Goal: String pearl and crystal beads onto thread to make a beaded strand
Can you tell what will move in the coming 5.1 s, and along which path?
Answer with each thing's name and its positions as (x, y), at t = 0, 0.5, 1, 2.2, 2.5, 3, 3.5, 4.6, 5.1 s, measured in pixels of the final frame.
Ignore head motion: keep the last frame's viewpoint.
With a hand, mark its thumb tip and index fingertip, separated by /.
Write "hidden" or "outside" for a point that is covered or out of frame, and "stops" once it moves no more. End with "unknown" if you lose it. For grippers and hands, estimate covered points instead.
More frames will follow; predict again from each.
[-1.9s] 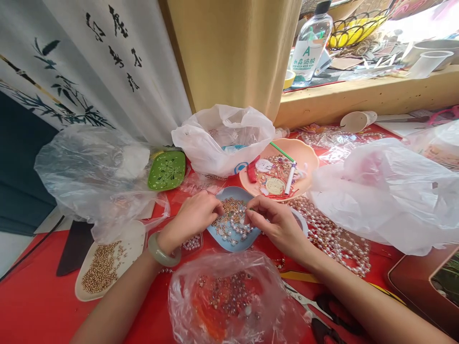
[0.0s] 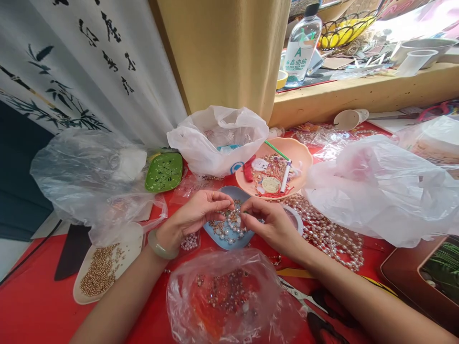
thin clear thread with strung beads: (240, 213) (240, 212) (238, 206) (239, 202) (240, 205) (240, 211) (240, 213) stops
small crystal bead: hidden hidden hidden hidden (219, 207) (233, 205) stops
left hand: (233, 204)/(232, 205) (237, 207)/(234, 206) (224, 205)/(227, 199) (214, 210)/(218, 213) (216, 208)/(220, 209) (232, 205)/(232, 204) (234, 206)/(233, 206) stops
right hand: (244, 216)/(242, 220) (243, 216)/(242, 220) (241, 209)/(238, 213) (242, 206)/(239, 210) (241, 207)/(239, 212) (242, 214)/(240, 219) (243, 216)/(242, 221) stops

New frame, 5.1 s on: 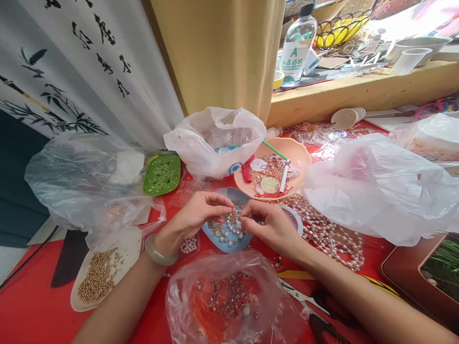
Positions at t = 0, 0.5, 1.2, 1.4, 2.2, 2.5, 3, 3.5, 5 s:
thin clear thread with strung beads: (239, 217) (239, 211) (240, 211) (239, 211) (239, 215) (239, 215) (240, 215) (238, 213) (301, 179)
left hand: (234, 211)/(233, 208) (223, 208)/(226, 208) (218, 213)/(222, 215) (217, 212)/(221, 215) (232, 207)/(232, 206) (234, 209)/(232, 207) (234, 210)/(233, 207) (235, 210)/(234, 209) (321, 233)/(331, 234)

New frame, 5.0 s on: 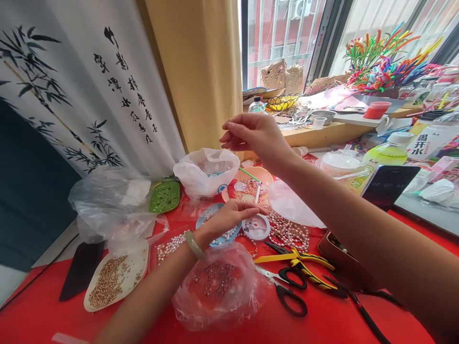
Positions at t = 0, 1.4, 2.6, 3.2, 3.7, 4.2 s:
thin clear thread with strung beads: (242, 182) (250, 216) (244, 209) (236, 207) (240, 201) (242, 200)
left hand: (261, 210)/(268, 213) (237, 227)/(240, 227) (229, 234)/(232, 239) (211, 227)/(216, 229) (216, 228)/(220, 228) (217, 231)/(220, 233)
right hand: (228, 123)/(225, 130) (313, 138)/(310, 138) (258, 156)/(256, 158) (244, 176)/(242, 179) stops

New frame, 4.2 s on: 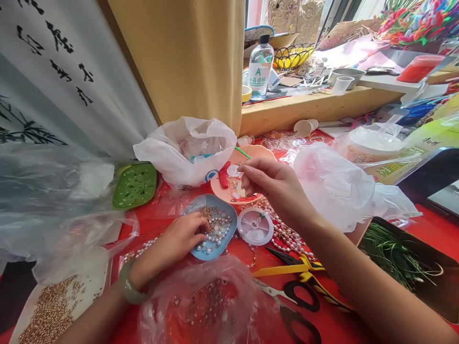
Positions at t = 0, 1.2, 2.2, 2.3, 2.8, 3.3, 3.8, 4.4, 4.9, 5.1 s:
thin clear thread with strung beads: (242, 205) (265, 193) (233, 207) (233, 207) (226, 208) (211, 222) (208, 219) (215, 209) stops
left hand: (205, 234)/(209, 234) (206, 232)/(210, 233) (200, 239)/(204, 240) (201, 237)/(204, 239) (204, 214)/(203, 210) (201, 209)/(199, 206) (208, 222)/(201, 218) (199, 220)/(201, 218) (198, 244)/(201, 245) (200, 234)/(203, 234)
right hand: (242, 168)/(240, 174) (294, 136)/(290, 139) (247, 170)/(242, 175) (244, 171)/(240, 178) (227, 191)/(227, 197) (214, 224)/(213, 232) (212, 218)/(209, 223) (222, 211)/(217, 216) stops

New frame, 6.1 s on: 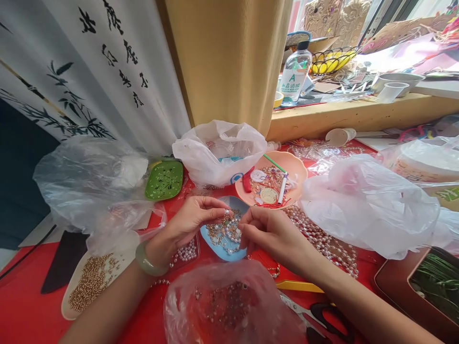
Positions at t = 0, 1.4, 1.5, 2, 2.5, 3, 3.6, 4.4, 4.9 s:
thin clear thread with strung beads: (239, 226) (300, 209) (306, 216) (288, 205) (253, 205) (266, 231) (308, 222) (279, 218) (266, 218)
left hand: (230, 212)/(228, 209) (282, 218)/(280, 214) (283, 226)/(280, 221) (269, 224)/(273, 218) (238, 220)/(240, 218) (247, 236)/(250, 231) (286, 227)/(294, 219) (275, 213)/(272, 213) (268, 213)/(268, 213)

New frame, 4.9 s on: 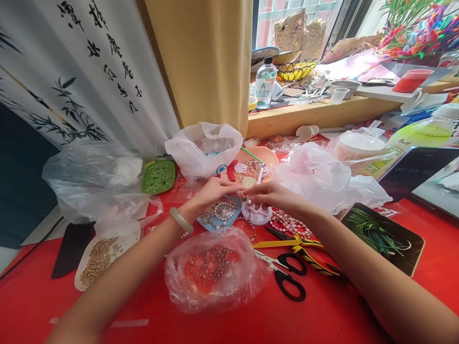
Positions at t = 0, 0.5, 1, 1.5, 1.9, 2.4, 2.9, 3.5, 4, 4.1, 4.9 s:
thin clear thread with strung beads: (243, 194) (243, 193) (239, 196) (235, 199) (241, 195) (239, 194) (239, 190) (239, 170) (246, 176) (247, 179) (241, 182)
left hand: (244, 189)/(245, 191) (240, 187)/(241, 187) (233, 192)/(235, 192) (236, 194)/(239, 195) (233, 190)/(237, 192) (235, 192)/(235, 192) (235, 188)/(235, 187) (217, 169)/(215, 165) (244, 177)/(243, 174) (247, 177)/(249, 174) (240, 183)/(241, 181)
right hand: (249, 200)/(241, 198) (247, 195)/(245, 201) (246, 199)/(250, 205) (234, 200)/(240, 205) (244, 196)/(251, 201) (240, 195)/(239, 197) (244, 193)/(242, 196) (267, 170)/(265, 176) (254, 175)/(243, 157) (249, 181)/(237, 172) (244, 181)/(236, 179)

